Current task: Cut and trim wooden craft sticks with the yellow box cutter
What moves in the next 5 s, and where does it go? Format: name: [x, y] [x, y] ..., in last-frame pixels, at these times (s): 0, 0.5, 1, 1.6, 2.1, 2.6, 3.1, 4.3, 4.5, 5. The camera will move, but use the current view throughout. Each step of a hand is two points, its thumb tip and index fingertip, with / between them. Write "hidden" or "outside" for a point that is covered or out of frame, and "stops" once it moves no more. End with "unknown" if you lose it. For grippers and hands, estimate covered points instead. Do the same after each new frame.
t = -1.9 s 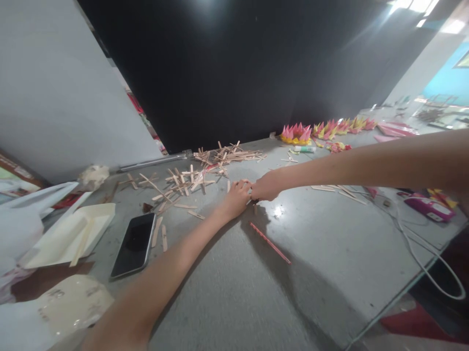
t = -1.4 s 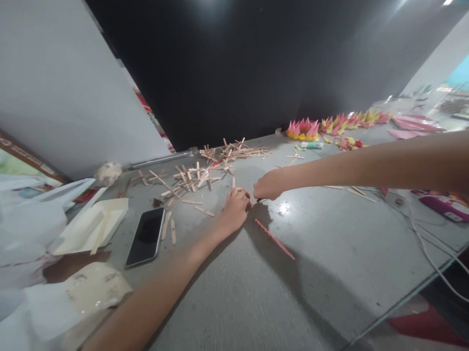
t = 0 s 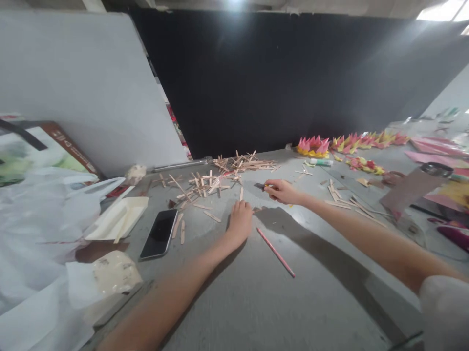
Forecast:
yellow and black box cutter: [267, 187] [275, 189] [276, 187] [264, 195] stops
wooden craft stick: hidden [256, 213] [260, 210] [245, 185] [244, 185] [245, 185] [247, 186] stops
left hand: [247, 212]/[250, 212] [249, 201]/[250, 203] [252, 210]/[253, 211] [253, 188]/[250, 188] [253, 189]/[246, 184] [253, 190]/[247, 184] [253, 192]/[249, 184] [248, 185]/[249, 196] stops
right hand: [263, 189]/[266, 192] [271, 179]/[269, 184] [274, 178]/[271, 183] [262, 200]/[256, 187] [264, 202]/[254, 191] [265, 203]/[254, 191] [263, 202]/[254, 193] [260, 203]/[254, 194] stops

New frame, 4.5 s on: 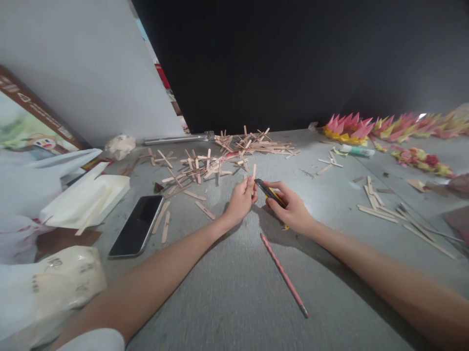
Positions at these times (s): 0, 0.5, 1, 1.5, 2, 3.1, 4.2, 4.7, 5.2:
yellow and black box cutter: [273, 196] [272, 195] [274, 195] [274, 196] [273, 196] [278, 200] [282, 201] [279, 193] [281, 192]
wooden craft stick: [254, 175] [256, 175] [256, 175] [255, 176] [254, 176] [256, 175] [256, 175] [255, 176] [265, 184]
left hand: [254, 175]/[255, 192] [255, 174]/[254, 191] [256, 173]/[254, 191] [257, 175]/[256, 191] [256, 175]/[253, 191] [254, 173]/[254, 190] [256, 173]/[254, 190] [256, 174]/[254, 189] [268, 186]/[263, 197]
right hand: [268, 200]/[262, 186] [268, 199]/[263, 186] [268, 199]/[264, 186] [268, 199]/[263, 186] [267, 200]/[262, 186] [270, 195]/[264, 185] [274, 194]/[265, 185] [274, 191]/[269, 179] [270, 194]/[267, 186]

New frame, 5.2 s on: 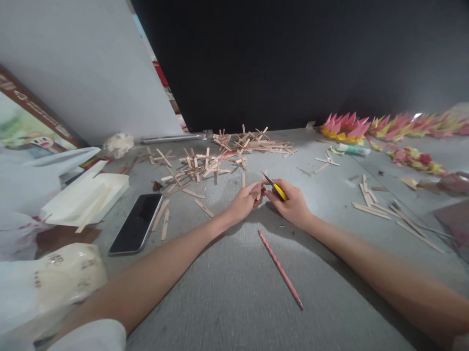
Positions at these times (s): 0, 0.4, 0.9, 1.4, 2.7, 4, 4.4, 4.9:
wooden craft stick: [262, 182] [262, 187] [263, 192] [248, 171] [251, 172] [250, 172] [252, 171] [254, 175]
left hand: [265, 184]/[260, 195] [266, 188]/[263, 200] [266, 196]/[264, 199] [258, 179]/[257, 184] [258, 183]/[255, 192] [254, 181]/[252, 192] [255, 178]/[254, 190] [255, 177]/[255, 188]
right hand: [267, 192]/[264, 185] [267, 190]/[267, 188] [268, 190]/[266, 190] [276, 185]/[277, 172] [269, 192]/[262, 181] [266, 192]/[259, 182] [266, 189]/[257, 182] [270, 186]/[264, 186]

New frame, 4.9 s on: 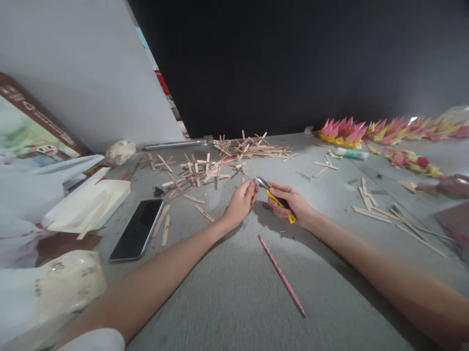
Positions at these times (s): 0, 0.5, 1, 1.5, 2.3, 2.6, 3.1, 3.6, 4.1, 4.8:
yellow and black box cutter: [275, 199] [282, 188] [278, 190] [276, 191] [278, 189] [278, 190] [278, 190] [275, 191] [274, 194] [281, 186]
wooden craft stick: [254, 180] [265, 192] [266, 195] [265, 195] [265, 193] [265, 192] [266, 192] [265, 194] [255, 180] [267, 194]
left hand: [256, 182]/[256, 193] [265, 196]/[265, 203] [266, 199]/[269, 203] [264, 195]/[264, 203] [265, 197]/[266, 202] [266, 199]/[267, 203] [267, 199]/[268, 202] [268, 198]/[264, 205] [260, 186]/[260, 193] [269, 198]/[265, 208]

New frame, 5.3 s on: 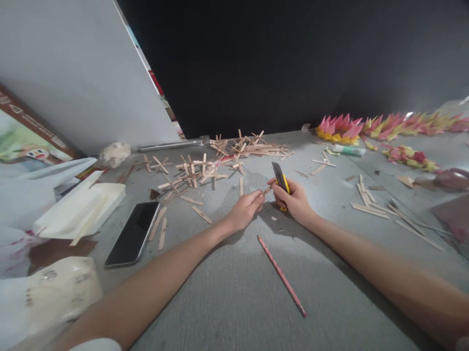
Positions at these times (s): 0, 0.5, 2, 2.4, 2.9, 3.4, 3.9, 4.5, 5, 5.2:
yellow and black box cutter: [281, 182] [283, 182] [269, 190] [271, 192] [267, 193] [267, 195] [266, 199] stops
wooden craft stick: [266, 191] [268, 190] [249, 173] [250, 174] [250, 177] stops
left hand: [266, 196]/[258, 208] [266, 193]/[265, 206] [247, 180]/[252, 186] [246, 182]/[250, 190] [243, 184]/[247, 193] stops
right hand: [272, 187]/[269, 186] [271, 183]/[273, 188] [267, 196]/[260, 181] [268, 196]/[259, 182] [264, 197]/[257, 184] [264, 200]/[257, 186] [263, 196]/[256, 186] [260, 199]/[254, 186] stops

